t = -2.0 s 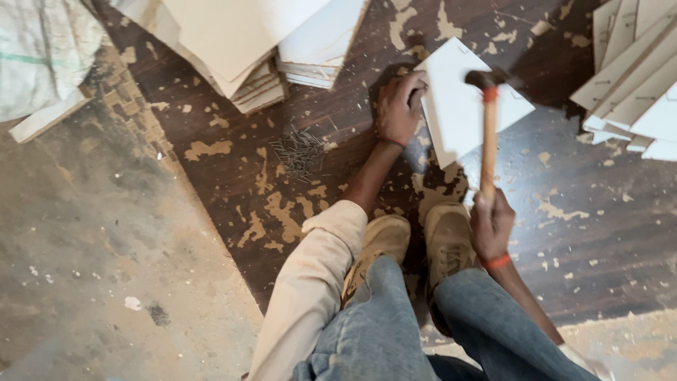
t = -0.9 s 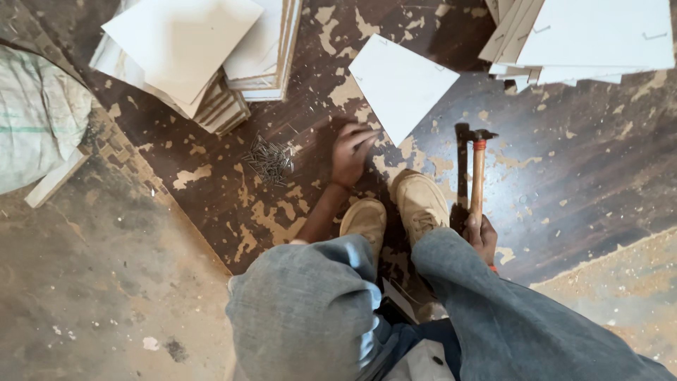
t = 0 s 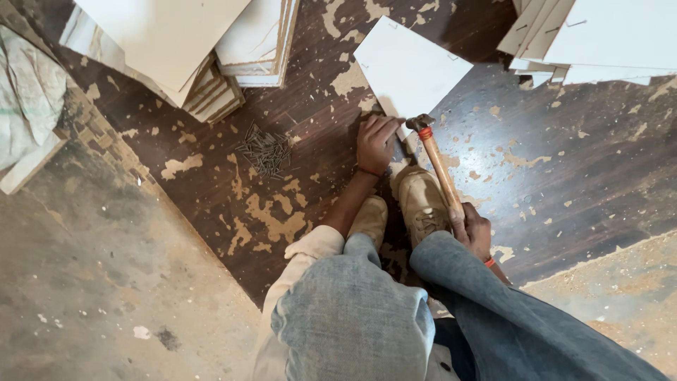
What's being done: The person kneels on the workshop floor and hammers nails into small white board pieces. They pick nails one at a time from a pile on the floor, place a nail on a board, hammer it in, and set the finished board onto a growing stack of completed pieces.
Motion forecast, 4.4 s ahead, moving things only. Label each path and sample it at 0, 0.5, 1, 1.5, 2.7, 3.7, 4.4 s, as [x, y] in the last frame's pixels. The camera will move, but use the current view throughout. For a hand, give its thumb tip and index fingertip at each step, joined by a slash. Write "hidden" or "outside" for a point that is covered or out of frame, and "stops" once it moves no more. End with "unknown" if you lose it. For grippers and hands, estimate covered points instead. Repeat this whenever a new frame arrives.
wooden-handled claw hammer: [440, 169] [431, 164] [455, 165] [488, 174] [472, 161] [476, 166] [478, 149]
white trapezoid board: [409, 70] [409, 70] [409, 70] [404, 84] outside stops
white trapezoid board: [178, 32] [178, 32] [178, 32] [178, 32] outside [392, 84] [392, 84]
left hand: [392, 126]/[400, 116] [392, 123]/[395, 107] [395, 123]/[399, 114] [381, 155]/[389, 151] [230, 54]/outside [295, 152]/[284, 141] [274, 164]/[269, 160]
right hand: [451, 207]/[454, 214] [450, 202]/[454, 205] [461, 209]/[468, 210] [452, 167]/[448, 148] [465, 171]/[490, 151] [467, 174]/[482, 168] [472, 160]/[481, 156]

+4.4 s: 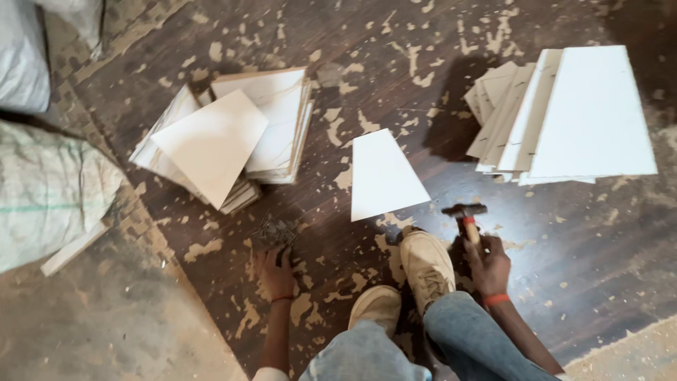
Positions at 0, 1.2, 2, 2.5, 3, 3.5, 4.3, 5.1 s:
wooden-handled claw hammer: [473, 233] [446, 202] [447, 199] [447, 200] [446, 199] [446, 202] [455, 228] [433, 211]
small metal nail: hidden hidden hidden hidden hidden hidden [388, 144] [390, 164]
left hand: [287, 248]/[283, 244] [380, 174]/[372, 154] [397, 156]/[371, 106] [400, 181]/[384, 144] [401, 188]/[396, 163] outside [383, 152]/[382, 146] [388, 168]/[390, 159]
right hand: [468, 243]/[477, 239] [442, 218]/[447, 204] [443, 206]/[448, 191] [446, 214]/[449, 200] [446, 217]/[448, 203] [443, 215]/[450, 200] [455, 252]/[464, 246] [439, 240]/[441, 251]

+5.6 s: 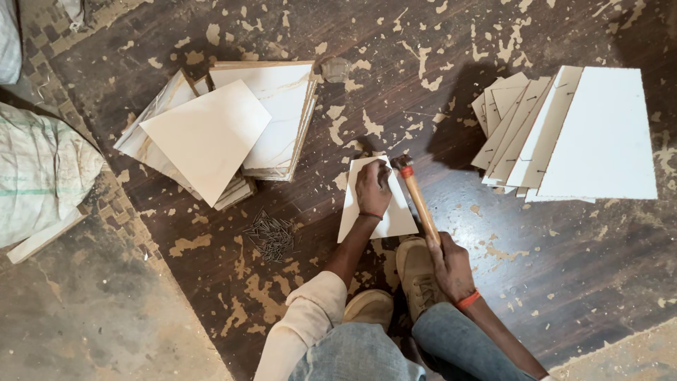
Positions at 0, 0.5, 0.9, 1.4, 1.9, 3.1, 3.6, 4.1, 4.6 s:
wooden-handled claw hammer: [421, 206] [459, 218] [460, 215] [458, 211] [457, 213] [462, 218] [460, 226] [445, 217] [447, 211]
white trapezoid board: [376, 203] [381, 202] [377, 171] stops
small metal nail: [385, 163] [380, 147] [376, 133] stops
small metal nail: hidden hidden hidden hidden hidden [392, 179] [416, 169] [413, 165] hidden
left hand: [387, 170]/[383, 156] [389, 163]/[384, 159] [330, 171]/[320, 162] [327, 191]/[322, 187] [348, 193]/[346, 190] [394, 181]/[391, 177] [415, 168]/[416, 165] [415, 171]/[416, 159] [419, 168]/[418, 156]
right hand: [430, 239]/[433, 243] [459, 243]/[455, 248] [459, 240]/[458, 240] [457, 239]/[455, 240] [456, 239]/[455, 242] [458, 244]/[453, 246] [464, 258]/[451, 263] [450, 248]/[445, 254] [451, 243]/[452, 237]

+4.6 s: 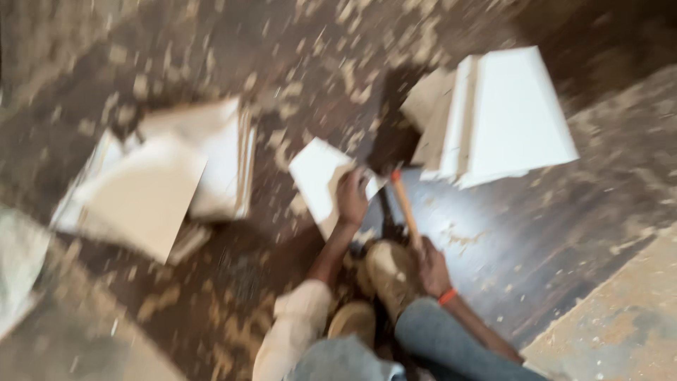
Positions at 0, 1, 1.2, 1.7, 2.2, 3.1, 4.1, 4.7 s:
wooden-handled claw hammer: [406, 210] [421, 211] [422, 206] [399, 218] [404, 208] [344, 202] [428, 210] [423, 210]
small metal nail: hidden hidden hidden [274, 253] [292, 173] [297, 177] stops
left hand: [370, 174]/[367, 163] [262, 260]/[243, 253] [255, 265]/[250, 264] [263, 253]/[263, 253] [294, 172]/[293, 162] [300, 178]/[290, 168] [261, 261]/[248, 258] [256, 266]/[253, 262]
right hand: [416, 240]/[417, 233] [424, 233]/[422, 235] [424, 228]/[423, 239] [411, 236]/[416, 240] [416, 228]/[413, 244] [367, 237]/[372, 243] [431, 240]/[431, 247] [425, 235]/[426, 245]

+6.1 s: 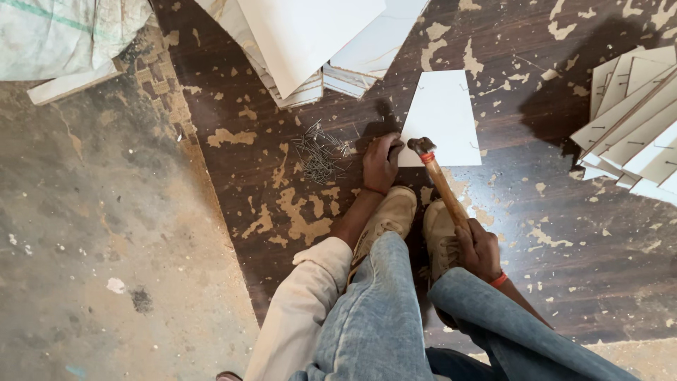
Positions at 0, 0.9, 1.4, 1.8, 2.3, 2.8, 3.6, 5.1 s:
wooden-handled claw hammer: [444, 190] [512, 197] [511, 206] [511, 206] [508, 192] [514, 192] [481, 180] [465, 144]
white trapezoid board: [442, 122] [441, 118] outside outside stops
white trapezoid board: [301, 30] [301, 30] [301, 30] outside [445, 145] [437, 119] stops
small metal nail: hidden hidden hidden hidden hidden hidden [346, 138] [439, 83]
left hand: [401, 145]/[398, 133] [389, 153]/[392, 148] [420, 131]/[418, 102] [323, 62]/outside [466, 162]/[419, 99] [374, 152]/[362, 137] [338, 133]/[341, 127] [432, 100]/[438, 76]
right hand: [459, 226]/[460, 230] [498, 235]/[524, 223] [660, 202]/[654, 209] [652, 225]/[649, 230] [488, 222]/[501, 221] [496, 217]/[515, 222] [481, 217]/[500, 215] [465, 185]/[459, 191]

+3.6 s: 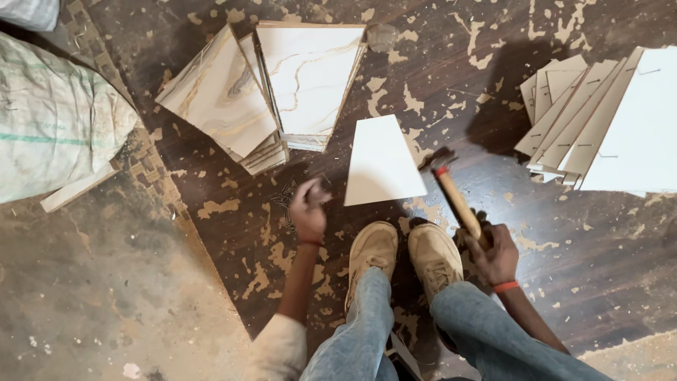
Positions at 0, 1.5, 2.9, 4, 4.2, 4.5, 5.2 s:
wooden-handled claw hammer: [457, 201] [429, 173] [492, 191] [469, 224] [469, 222] [477, 222] [463, 224]
small metal nail: [323, 188] [394, 124] [415, 121] stops
left hand: [315, 185]/[318, 179] [393, 139]/[392, 118] [297, 188]/[293, 188] [426, 179]/[425, 176] [430, 176]/[430, 171] [426, 179]/[428, 170] [425, 179]/[429, 166]
right hand: [467, 236]/[485, 229] [440, 209]/[438, 215] [487, 219]/[480, 228] [470, 255]/[464, 267] [470, 253]/[462, 266] [480, 263]/[468, 272] [471, 261]/[469, 270]

